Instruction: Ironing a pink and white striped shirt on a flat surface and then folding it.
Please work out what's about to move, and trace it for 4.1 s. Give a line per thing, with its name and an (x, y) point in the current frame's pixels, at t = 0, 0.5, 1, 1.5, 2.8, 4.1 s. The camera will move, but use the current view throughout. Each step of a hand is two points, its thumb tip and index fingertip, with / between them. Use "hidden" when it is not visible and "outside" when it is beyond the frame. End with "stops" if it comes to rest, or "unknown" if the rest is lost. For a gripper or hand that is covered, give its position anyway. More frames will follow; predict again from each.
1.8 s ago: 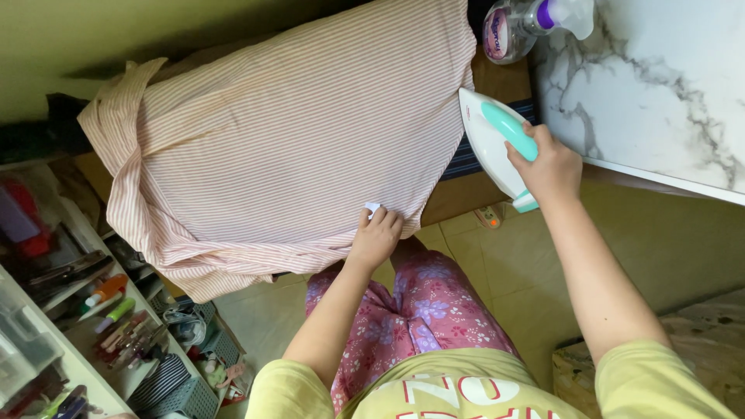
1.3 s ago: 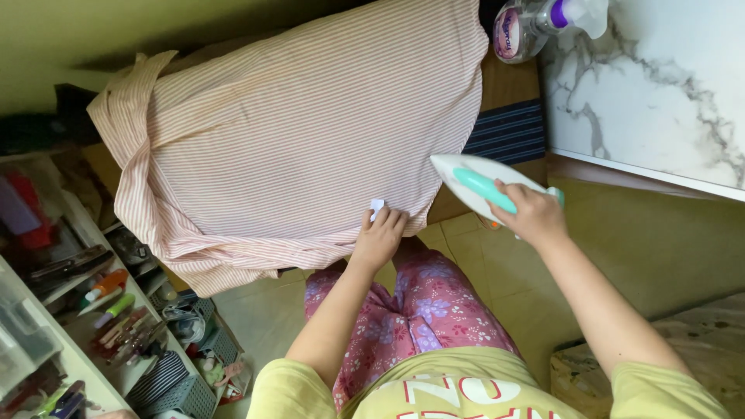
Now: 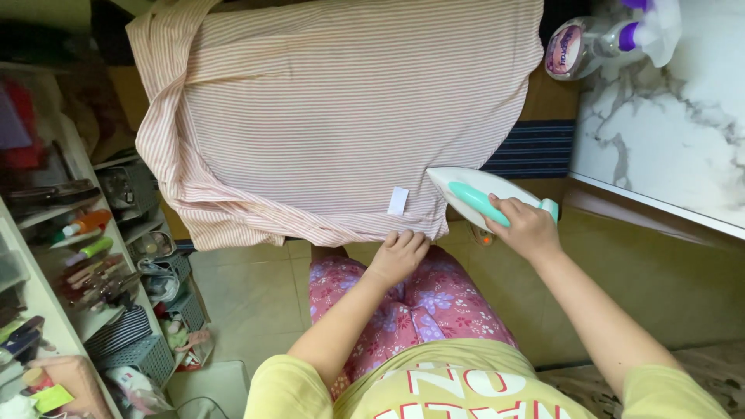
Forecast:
white and teal iron: (487, 198) (500, 189) (530, 157) (527, 171) (459, 184) (413, 208)
left hand: (417, 252)/(424, 238) (419, 254)/(424, 242) (420, 255)/(426, 245) (422, 255)/(428, 245) (196, 212)/(186, 216) (324, 262)/(327, 244)
right hand: (489, 215)/(496, 201) (502, 205)/(511, 186) (538, 160)/(557, 145) (533, 175)/(552, 161) (464, 199)/(471, 180) (414, 232)/(405, 212)

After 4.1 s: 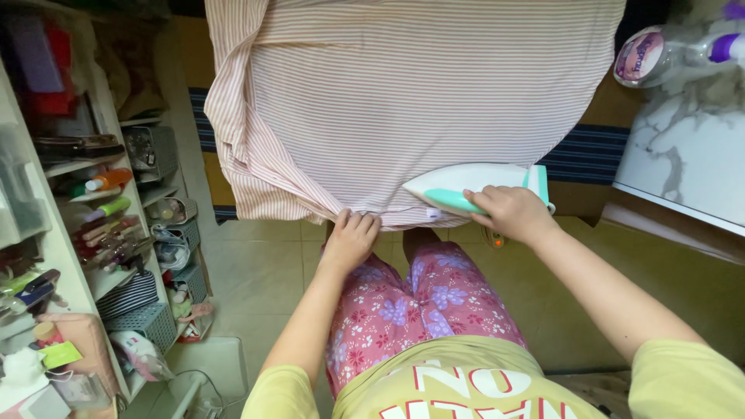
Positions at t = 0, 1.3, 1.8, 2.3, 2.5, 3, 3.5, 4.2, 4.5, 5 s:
white and teal iron: (477, 190) (400, 185) (398, 183) (528, 160) (578, 161) (639, 199) (707, 186) (667, 179) (663, 181) (658, 192)
pink and white striped shirt: (402, 99) (402, 105) (416, 98) (414, 99) (413, 97) (417, 90) (427, 100) (429, 105) (436, 102) (448, 103)
left hand: (371, 234)/(376, 217) (239, 164)/(230, 167) (252, 159)/(235, 158) (269, 146)/(224, 142) (308, 144)/(271, 130) (387, 165)/(381, 155) (328, 188)/(307, 187) (323, 178)/(297, 169) (352, 190)/(362, 160) (361, 187)/(374, 170)
right hand: (473, 214)/(468, 192) (410, 214)/(398, 191) (402, 204)/(394, 184) (526, 168)/(543, 156) (569, 164)/(590, 158) (617, 203)/(646, 193) (665, 208)/(688, 206) (631, 197)/(646, 196) (623, 196)/(630, 196) (533, 224)/(564, 220)

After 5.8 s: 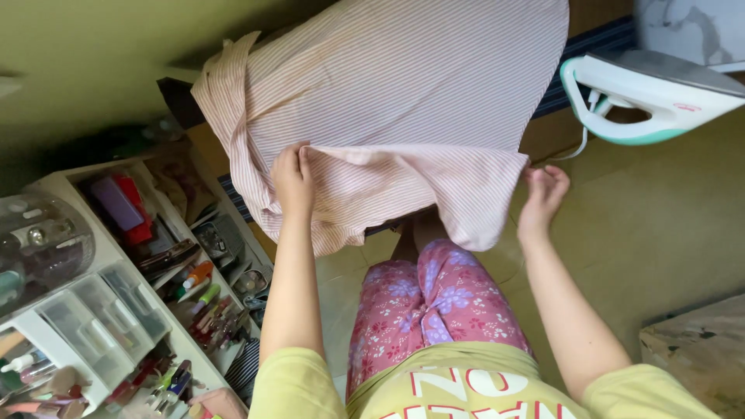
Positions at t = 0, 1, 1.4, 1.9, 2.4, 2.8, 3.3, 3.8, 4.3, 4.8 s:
pink and white striped shirt: (384, 122) (344, 113) (339, 107) (346, 105) (349, 110) (354, 112) (381, 105) (388, 102) (392, 94) (389, 93)
left hand: (305, 151)/(306, 145) (246, 162)/(244, 162) (241, 136)/(238, 150) (233, 179)/(231, 143) (244, 162)/(225, 135) (267, 153)/(244, 127) (443, 58)/(457, 29) (541, 85)/(540, 86) (531, 80)/(527, 70) (541, 68)/(540, 70)
right hand: (531, 174)/(531, 171) (473, 155)/(478, 150) (497, 22)/(495, 23) outside (493, 4)/outside (510, 16)/outside (521, 138)/(531, 137) (509, 144)/(520, 146) (516, 149)/(521, 135) (515, 148)/(529, 119)

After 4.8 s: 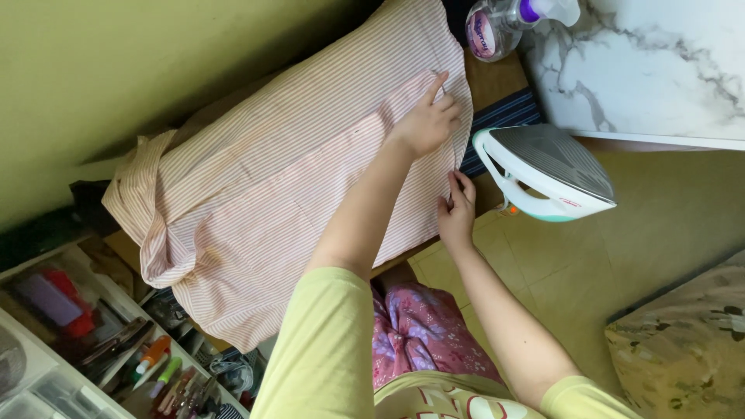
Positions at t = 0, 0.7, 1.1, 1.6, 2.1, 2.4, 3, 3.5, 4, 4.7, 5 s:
pink and white striped shirt: (300, 186) (289, 185) (289, 185) (289, 185) (251, 233) (215, 265) (209, 267) (202, 278) (285, 211) (288, 212) (281, 211)
left hand: (447, 127)/(448, 127) (431, 124)/(439, 91) (436, 108)/(441, 74) (230, 231)/(205, 205) (171, 304)/(140, 295) (168, 308)/(129, 304) (112, 288)/(102, 285) (105, 291)/(92, 282) (164, 281)/(141, 260) (141, 270)/(137, 268) (138, 275)/(133, 270)
right hand: (442, 198)/(448, 172) (441, 203)/(453, 178) (441, 203)/(447, 179) (423, 208)/(431, 187) (273, 201)/(258, 182) (185, 309)/(150, 288) (149, 269)/(163, 259) (179, 236)/(177, 223) (407, 116)/(393, 95) (445, 92)/(436, 83) (424, 80)/(428, 64)

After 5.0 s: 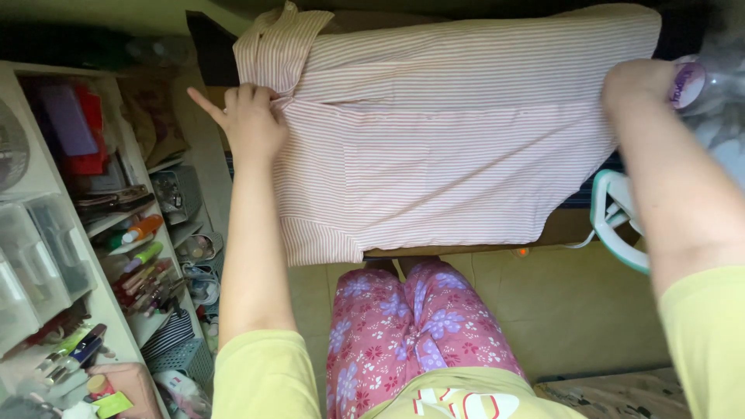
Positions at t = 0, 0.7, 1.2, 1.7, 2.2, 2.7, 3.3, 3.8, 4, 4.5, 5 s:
pink and white striped shirt: (431, 133) (439, 138) (435, 138) (427, 132) (433, 137) (428, 133) (367, 150) (355, 141) (360, 138) (351, 149) (347, 149)
left hand: (274, 109)/(270, 102) (377, 247)/(386, 228) (380, 248)/(391, 231) (359, 197)/(348, 171) (332, 180)/(307, 152) (269, 189)/(241, 181) (260, 209)/(246, 205) (251, 213)/(241, 207) (250, 215)/(240, 209) (243, 214)/(237, 212) (243, 204)/(230, 200)
right hand: (622, 92)/(630, 81) (532, 222)/(544, 225) (536, 228)/(540, 229) (537, 221)/(535, 226) (557, 215)/(552, 214) (526, 204)/(541, 201) (225, 130)/(215, 92) (281, 119)/(283, 105) (253, 129)/(279, 111) (207, 97)/(200, 87) unknown

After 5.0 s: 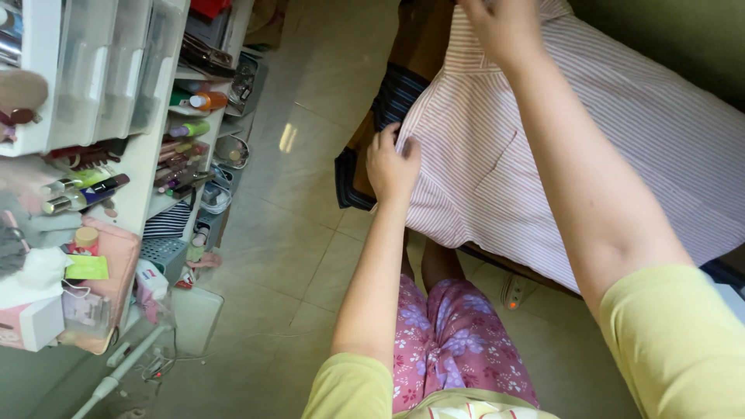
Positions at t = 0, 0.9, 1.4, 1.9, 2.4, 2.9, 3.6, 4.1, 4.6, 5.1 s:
pink and white striped shirt: (559, 145) (571, 148) (566, 147) (571, 167) (556, 165) (574, 157) stops
left hand: (414, 137)/(398, 125) (448, 72)/(437, 24) (440, 62)/(423, 36) (498, 111)/(513, 96) (500, 63)/(502, 56) (519, 199)/(536, 167) (484, 250)/(510, 215) (478, 240)/(500, 204) (483, 216)/(480, 192) (479, 217)/(467, 201)

